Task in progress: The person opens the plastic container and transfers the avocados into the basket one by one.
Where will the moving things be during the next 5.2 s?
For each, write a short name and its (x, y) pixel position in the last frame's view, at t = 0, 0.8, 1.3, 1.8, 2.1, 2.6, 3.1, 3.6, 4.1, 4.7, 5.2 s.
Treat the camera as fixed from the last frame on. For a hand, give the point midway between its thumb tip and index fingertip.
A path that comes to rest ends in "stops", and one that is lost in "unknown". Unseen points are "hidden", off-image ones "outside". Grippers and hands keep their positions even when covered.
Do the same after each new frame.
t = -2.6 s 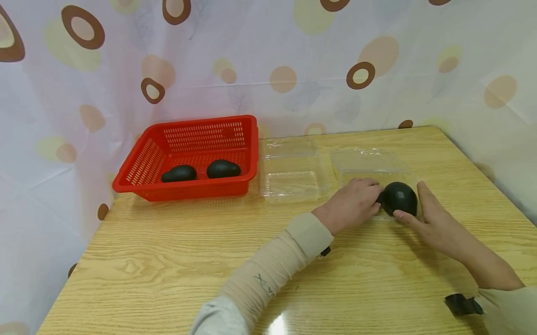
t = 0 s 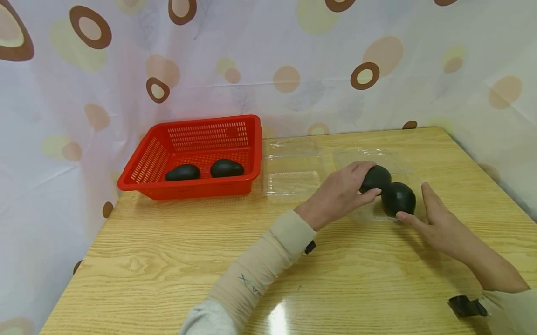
dark green avocado: (374, 180) (358, 175) (338, 172) (326, 165) (317, 163) (300, 157) (274, 154) (251, 149) (239, 148) (243, 154) (241, 159)
left hand: (379, 178) (363, 173) (345, 168) (332, 162) (324, 160) (307, 154) (283, 152) (264, 146) (252, 145) (256, 152) (257, 155)

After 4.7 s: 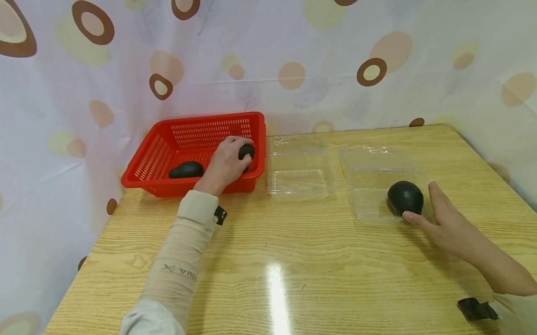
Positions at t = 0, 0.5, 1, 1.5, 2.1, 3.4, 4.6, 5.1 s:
dark green avocado: (246, 153) (244, 157) (242, 162) (240, 167) stops
left hand: (259, 151) (260, 153) (269, 144) (311, 154) (353, 168) (409, 197) (400, 201) (398, 199)

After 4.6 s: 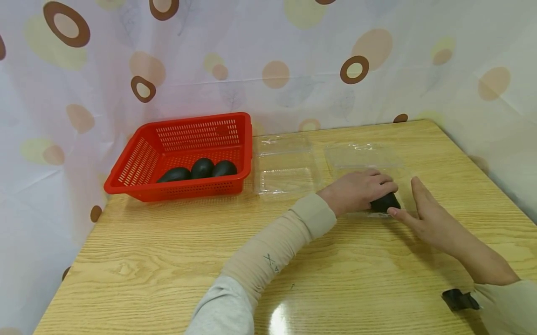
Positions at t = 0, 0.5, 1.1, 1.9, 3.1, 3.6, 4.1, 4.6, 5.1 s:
dark green avocado: (383, 199) (383, 196) (364, 181) (329, 163) (286, 157) (263, 154) (241, 142) (232, 141) (231, 144)
left hand: (383, 196) (382, 195) (364, 179) (331, 162) (291, 157) (271, 154) (250, 141) (240, 141) (238, 144)

